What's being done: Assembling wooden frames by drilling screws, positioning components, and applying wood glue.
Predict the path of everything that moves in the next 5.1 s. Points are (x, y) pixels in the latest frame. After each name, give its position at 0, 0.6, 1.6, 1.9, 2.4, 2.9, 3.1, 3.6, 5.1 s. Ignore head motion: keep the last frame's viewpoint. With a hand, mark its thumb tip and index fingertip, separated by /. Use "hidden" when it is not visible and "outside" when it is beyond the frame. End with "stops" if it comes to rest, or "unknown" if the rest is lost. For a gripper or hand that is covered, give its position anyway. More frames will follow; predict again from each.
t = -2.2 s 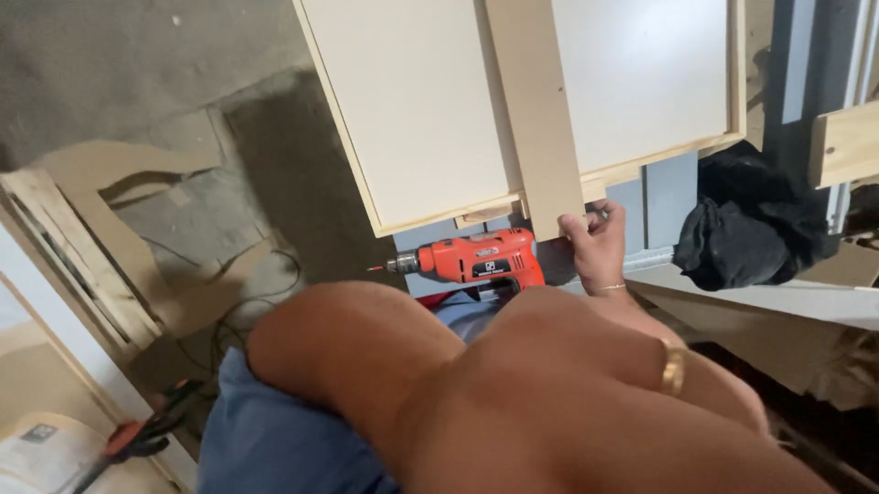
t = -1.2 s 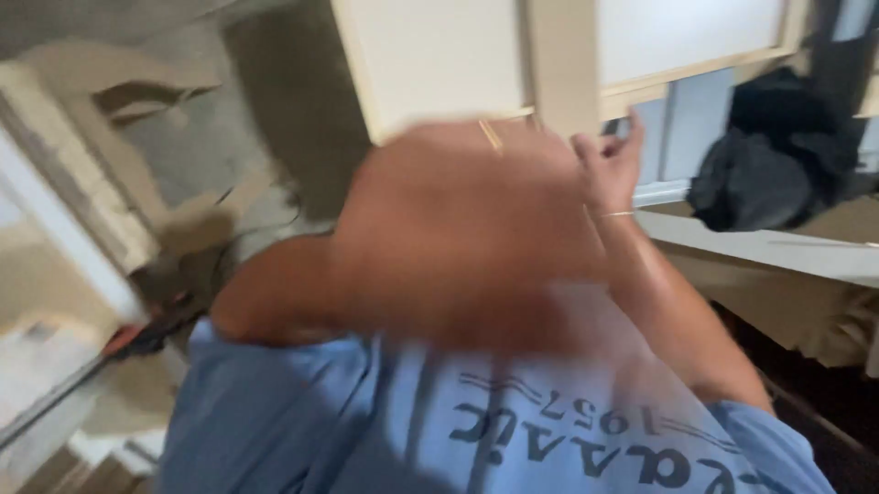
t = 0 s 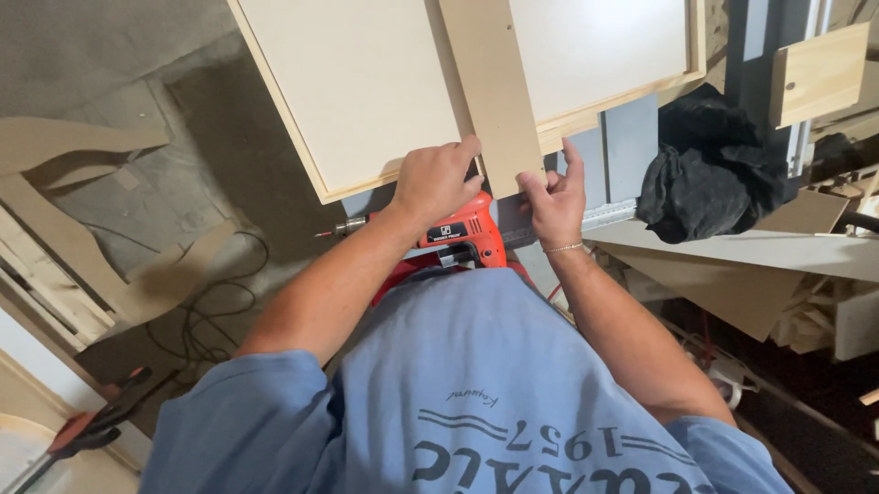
right hand: (525, 174)/(566, 143) (527, 176)/(568, 143) (524, 171)/(537, 175) (528, 171)/(531, 168) (531, 172)/(530, 168) (521, 165)/(521, 175) stops

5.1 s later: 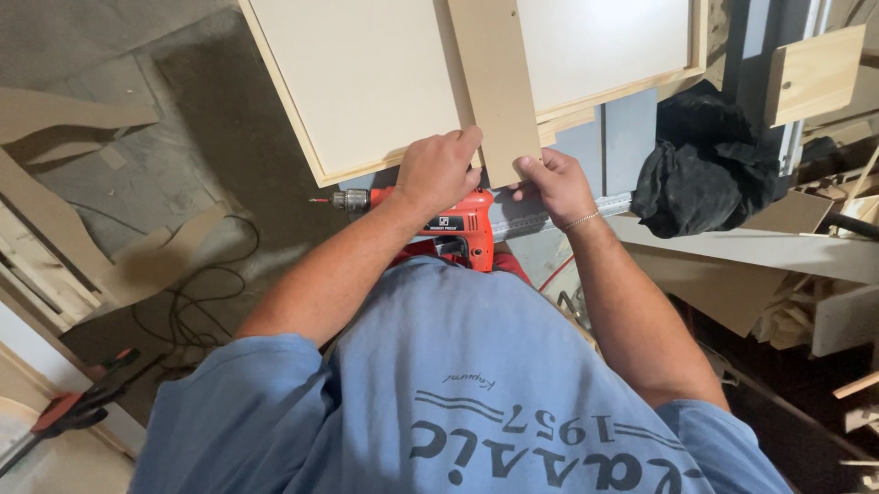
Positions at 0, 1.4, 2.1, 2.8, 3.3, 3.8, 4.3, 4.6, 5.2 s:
left hand: (478, 172)/(470, 153) (462, 252)/(470, 242) (477, 200)/(465, 198) (477, 172)/(459, 144) (474, 172)/(460, 140) (474, 169)/(463, 143) (472, 175)/(466, 144) (473, 168)/(467, 153) (472, 168)/(466, 152)

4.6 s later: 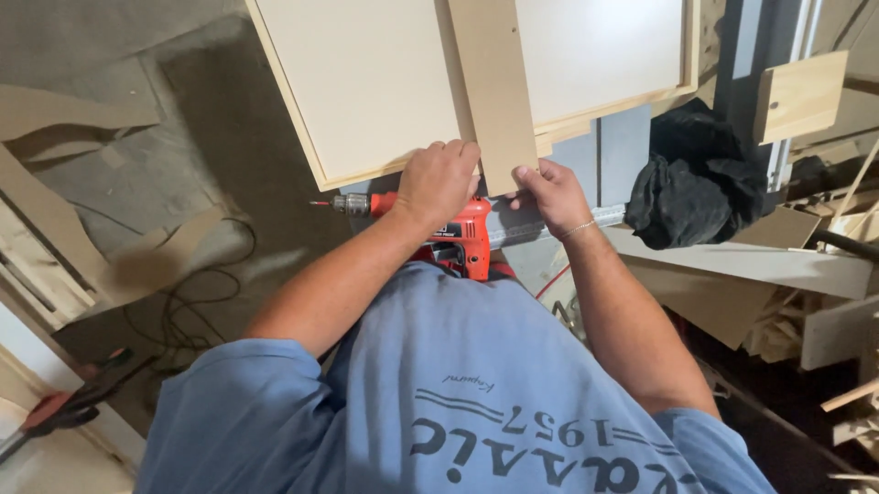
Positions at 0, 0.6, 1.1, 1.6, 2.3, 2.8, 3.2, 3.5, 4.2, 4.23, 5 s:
red electric drill: (453, 222) (453, 222) (453, 222) (453, 222) (453, 222) (453, 222) (453, 222) (453, 222) (453, 222) (453, 222) (468, 239)
left hand: (475, 177)/(469, 162) (474, 177)/(468, 161) (476, 177)/(469, 161) (455, 170)/(461, 165) (457, 297)/(461, 283) (477, 237)/(472, 241) (535, 154)/(538, 144) (539, 161)/(543, 151) (527, 161)/(531, 148) stops
right hand: (519, 169)/(516, 178) (518, 168)/(515, 178) (519, 168)/(517, 176) (516, 173)/(513, 178) (516, 172)/(513, 178) (516, 171)/(513, 178) (521, 172)/(516, 178) (524, 171)/(517, 176) (509, 194)/(508, 210) (499, 207)/(502, 219) (475, 263)/(472, 258)

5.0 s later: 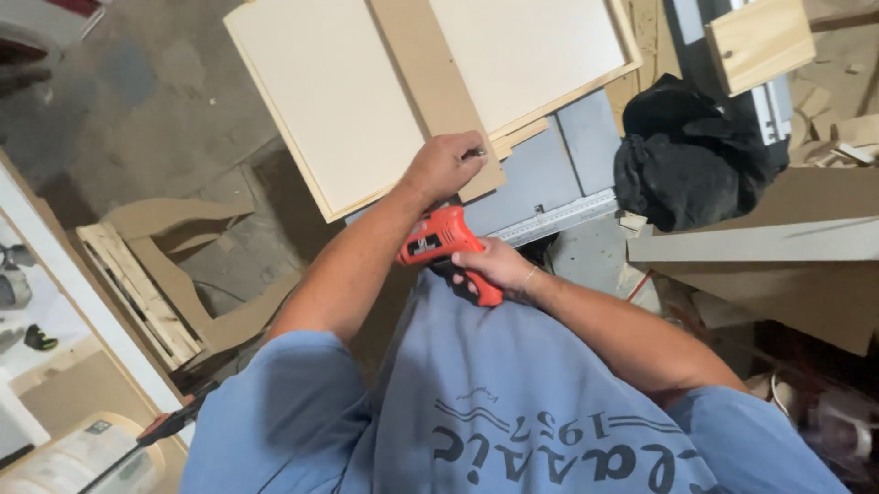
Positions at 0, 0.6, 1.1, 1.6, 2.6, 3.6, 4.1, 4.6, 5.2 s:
red electric drill: (437, 237) (633, 252) (526, 193) (510, 192) (519, 181) (485, 161) (487, 158) (494, 160) (480, 155)
small metal screw: (475, 152) (481, 155) (485, 155) (485, 162) (491, 161) (489, 157) (487, 157) (498, 156) (473, 160)
left hand: (482, 163)/(483, 152) (479, 158)/(480, 161) (471, 163)/(472, 168) (473, 161)/(471, 170) (478, 164)/(478, 165) (483, 160)/(484, 168) (480, 159)/(479, 170) (487, 161)/(489, 163) (471, 175)/(451, 125)
right hand: (450, 260)/(453, 259) (687, 325)/(699, 317) (579, 262)/(595, 262) (565, 264)/(580, 247) (579, 254)/(601, 254) (531, 217)/(562, 172) (531, 216)/(560, 151) (539, 215)/(566, 161) (529, 212)/(551, 151)

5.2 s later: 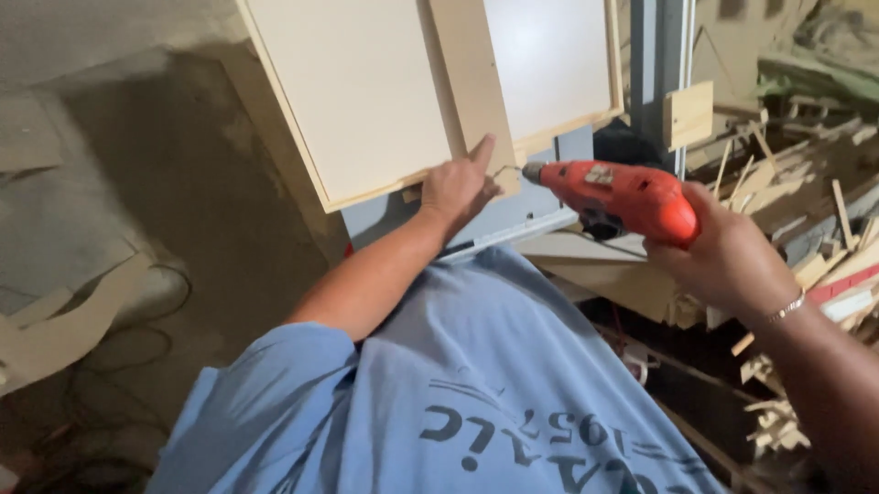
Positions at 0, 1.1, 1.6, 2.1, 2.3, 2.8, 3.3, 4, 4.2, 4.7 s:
red electric drill: (617, 195) (597, 204) (605, 195) (603, 200) (599, 200) (605, 204) (608, 207) stops
left hand: (506, 188)/(488, 135) (501, 187)/(486, 140) (504, 189)/(488, 139) (503, 191)/(488, 138) (500, 192)/(489, 139) (423, 301)/(445, 296) (425, 292)/(433, 283) (460, 238)/(466, 237) (488, 176)/(486, 174) (483, 168)/(490, 165)
right hand: (659, 249)/(661, 199) (649, 254)/(638, 189) (649, 246)/(650, 194) (645, 248)/(641, 193) (641, 253)/(637, 188) (647, 253)/(644, 188) (647, 258)/(643, 190) (647, 257)/(644, 193) stops

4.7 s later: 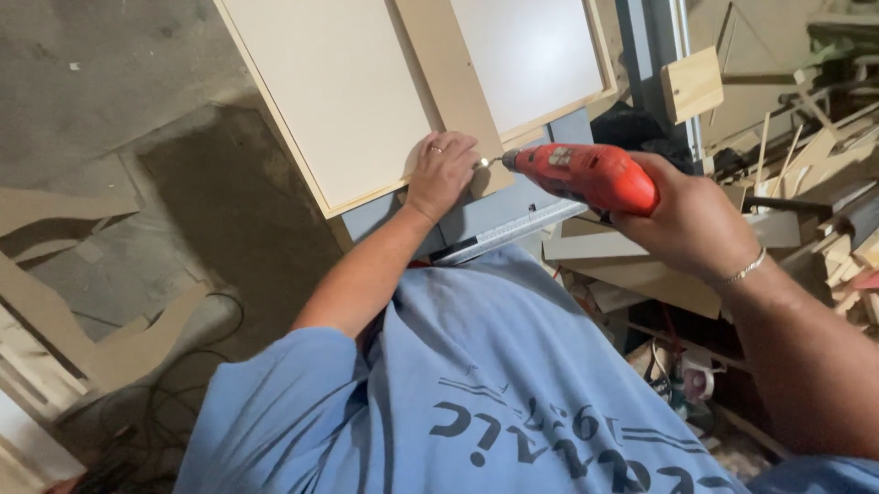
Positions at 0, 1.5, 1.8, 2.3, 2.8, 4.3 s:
red electric drill: (581, 173) (577, 173) (569, 177) (569, 175) (570, 175) (549, 183)
left hand: (470, 165)/(476, 160) (477, 163)/(478, 166) (475, 166)/(480, 166) (480, 167)/(478, 168) (479, 166)/(478, 168) (485, 191)/(478, 131)
right hand: (624, 220)/(621, 158) (621, 218)/(624, 168) (617, 223)/(616, 159) (610, 222)/(613, 164) (614, 222)/(614, 167) (601, 222)/(588, 157)

